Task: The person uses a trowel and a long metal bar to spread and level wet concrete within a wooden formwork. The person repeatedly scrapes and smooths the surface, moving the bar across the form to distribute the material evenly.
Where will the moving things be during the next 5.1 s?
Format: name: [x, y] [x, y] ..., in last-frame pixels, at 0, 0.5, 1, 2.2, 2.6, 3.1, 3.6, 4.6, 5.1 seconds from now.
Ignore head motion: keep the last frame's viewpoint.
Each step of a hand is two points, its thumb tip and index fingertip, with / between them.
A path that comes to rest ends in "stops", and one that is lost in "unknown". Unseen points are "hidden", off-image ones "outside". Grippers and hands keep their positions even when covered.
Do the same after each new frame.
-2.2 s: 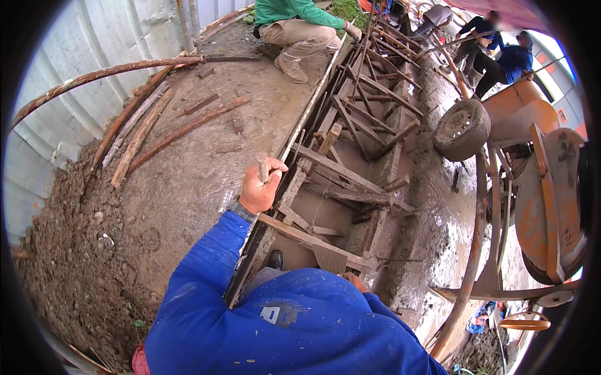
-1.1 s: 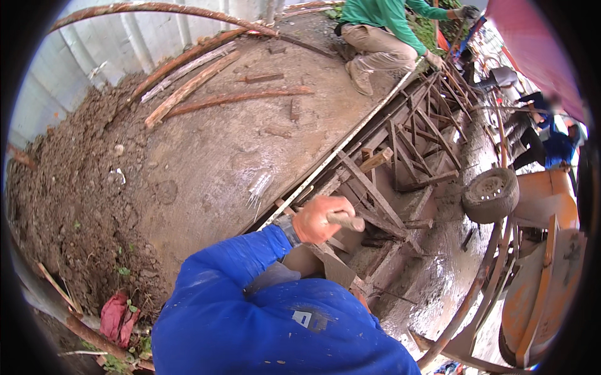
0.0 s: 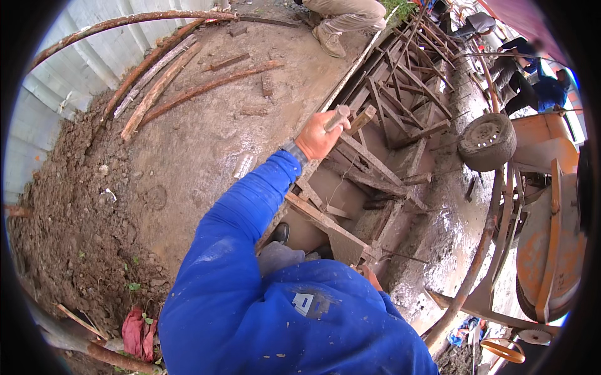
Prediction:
steel trowel with wooden handle: [348, 252] [356, 253] [358, 254] [412, 265] [400, 242] [418, 233] [400, 236] [398, 230] [394, 237]
long ribbed metal bar: [334, 120] [350, 128] [353, 117] [321, 159] [304, 161] [292, 157] [268, 154] [253, 152] [247, 159]
left hand: [343, 128]/[350, 129] [353, 134]/[357, 138] [347, 138]/[352, 142] [311, 104]/[314, 99] [286, 95]/[289, 94] [274, 90]/[278, 90] [254, 71]/[254, 87] [232, 69]/[231, 83] [220, 78]/[223, 90]
right hand: [354, 272]/[359, 270] [360, 269]/[365, 268] [361, 274]/[367, 271] [393, 284]/[400, 280] [393, 251]/[395, 250] [417, 250]/[419, 244] [399, 253]/[400, 244] [395, 243]/[395, 242] [391, 248]/[391, 245]

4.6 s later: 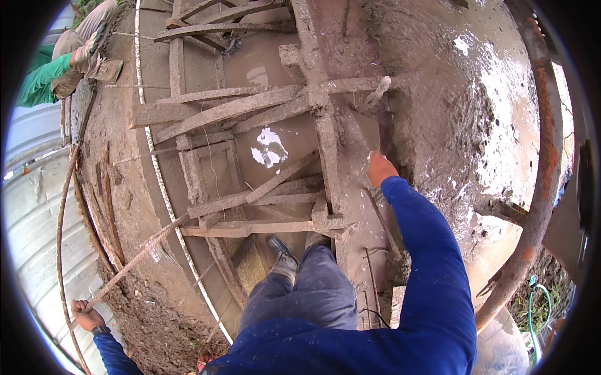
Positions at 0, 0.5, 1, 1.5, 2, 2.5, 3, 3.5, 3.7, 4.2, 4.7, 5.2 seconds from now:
steel trowel with wooden handle: [368, 139] [374, 150] [361, 156] [363, 156] [363, 155] [366, 147] [379, 157] [350, 160] [312, 165] [211, 199] [185, 182] [186, 205]
long ribbed metal bar: [127, 267] [131, 271] [132, 269] [131, 272] [131, 272] [129, 271] [134, 276] [128, 293] [122, 305] [111, 330] [117, 340] [97, 319]
left hand: [72, 300]/[77, 306] [76, 308]/[80, 310] [75, 306]/[80, 310] [76, 311]/[82, 317] [76, 309]/[82, 315] [78, 305]/[83, 311] [89, 308]/[89, 305] [97, 312]/[95, 310] [99, 317]/[97, 314] [110, 330]/[107, 331] [115, 334]/[110, 336] [93, 316]/[92, 315]
right hand: [376, 165]/[377, 159] [378, 171]/[378, 165] [365, 172]/[367, 164] [364, 177]/[369, 169] [367, 183]/[372, 173] [377, 183]/[382, 172] [400, 200]/[405, 187] [395, 207]/[400, 188] [369, 210]/[373, 191] [249, 232]/[251, 223] [194, 194]/[200, 194] [207, 227]/[209, 216]

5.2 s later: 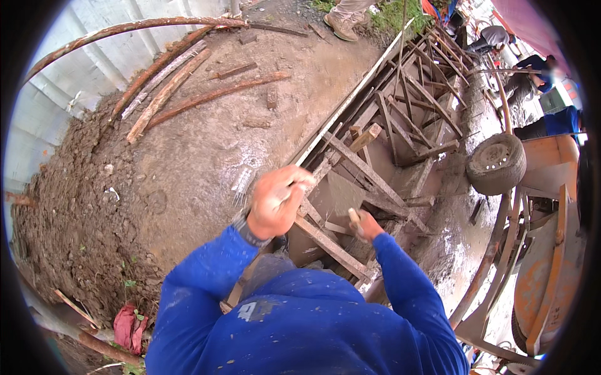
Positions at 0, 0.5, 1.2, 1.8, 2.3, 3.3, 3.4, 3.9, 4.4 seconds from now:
steel trowel with wooden handle: [344, 200] [362, 260] [355, 233] [360, 248] [353, 238] [354, 240] [350, 238] [349, 236] [348, 241]
long ribbed metal bar: [291, 190] [402, 93] [325, 162] [373, 113] [312, 172] [316, 172] [325, 170] [347, 130] [326, 150]
left hand: [299, 183]/[307, 183] [389, 119]/[403, 124] [329, 176]/[335, 181] [359, 137]/[368, 139] [308, 187]/[316, 192] [310, 182]/[316, 189] [307, 183]/[317, 190] [321, 158]/[330, 163] [321, 157]/[326, 160]
right hand: [349, 223]/[353, 219] [364, 282]/[367, 279] [364, 260]/[365, 252] [365, 274]/[367, 269] [362, 264]/[362, 256] [364, 265]/[364, 259] [362, 263]/[363, 256] stops

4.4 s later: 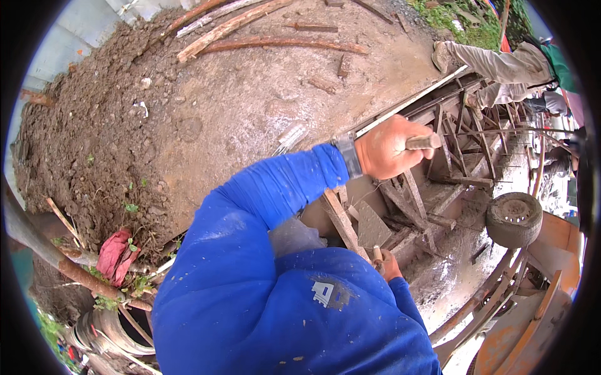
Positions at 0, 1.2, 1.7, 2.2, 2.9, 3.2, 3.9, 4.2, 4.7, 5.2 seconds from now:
steel trowel with wooden handle: [373, 232] [378, 231] [380, 237] [375, 231] [375, 241] [374, 244] [371, 228] [373, 224] [383, 244] [388, 250]
long ribbed metal bar: [419, 142] [406, 136] [439, 109] [423, 92] [413, 95] [402, 99] [372, 126] stops
left hand: [426, 149]/[431, 153] [410, 143]/[416, 146] [425, 130]/[431, 140] [423, 112]/[426, 118] [413, 118]/[420, 121] [409, 123]/[408, 122] [276, 169]/[278, 160] [278, 223]/[279, 214] [305, 256]/[306, 246] [319, 221]/[320, 213]
right hand: [376, 260]/[378, 250] [381, 261]/[383, 252] [383, 268]/[387, 257] [380, 262]/[382, 252] [377, 271]/[378, 262] [379, 273]/[379, 265] [381, 256]/[380, 246] [382, 250]/[383, 240] [381, 261]/[383, 259] [387, 266]/[386, 270]

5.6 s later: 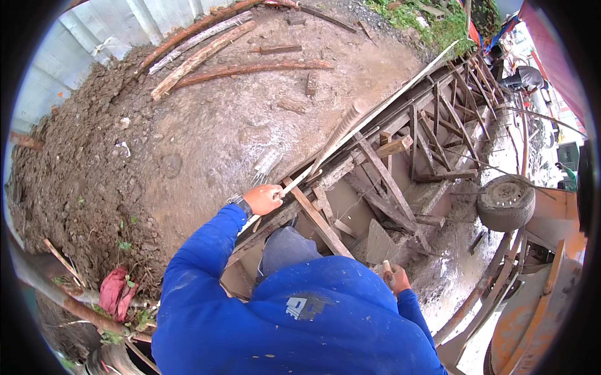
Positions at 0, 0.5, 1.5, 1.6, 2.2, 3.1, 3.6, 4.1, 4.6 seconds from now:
steel trowel with wooden handle: [381, 247] [388, 250] [405, 297] [404, 294] [398, 253] [394, 246] [396, 245] [393, 251] [399, 270]
left hand: [280, 203]/[281, 197] [291, 188]/[287, 187] [324, 251]/[320, 246] [326, 250]/[321, 245] [303, 267]/[298, 265] [307, 273]/[303, 272] [307, 273]/[303, 272] [309, 267]/[304, 266] [322, 267]/[317, 265]
right hand: [386, 267]/[386, 271] [381, 276]/[381, 278] [401, 310]/[399, 312] [400, 306]/[396, 308] [385, 268]/[389, 264] [388, 258]/[390, 254] [388, 258]/[391, 251] [382, 265]/[384, 261] [390, 286]/[395, 279]

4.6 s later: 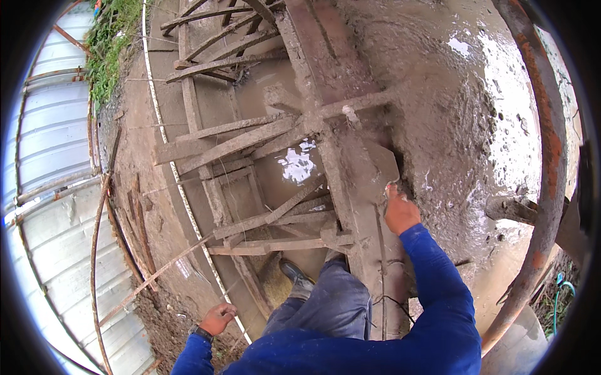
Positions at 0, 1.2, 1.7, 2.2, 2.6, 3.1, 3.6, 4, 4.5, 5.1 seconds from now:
steel trowel with wooden handle: [384, 171] [363, 171] [366, 172] [367, 172] [367, 173] [366, 174] [374, 170] [378, 177] [344, 171] [228, 220]
left hand: [232, 314]/[234, 312] [230, 314]/[232, 314] [233, 320]/[235, 319] [228, 310]/[230, 311] [229, 309]/[232, 309] [231, 306]/[233, 306] [234, 302]/[236, 301] [237, 300]/[238, 298] [238, 307]/[240, 305] [230, 309]/[233, 307]
right hand: [392, 207]/[395, 185] [364, 187]/[368, 181] [368, 187]/[371, 181] [371, 195]/[376, 187] [372, 200]/[378, 192] [376, 204]/[379, 194] [387, 205]/[393, 197] [405, 209]/[407, 201] [388, 205]/[387, 194] [253, 249]/[253, 241]

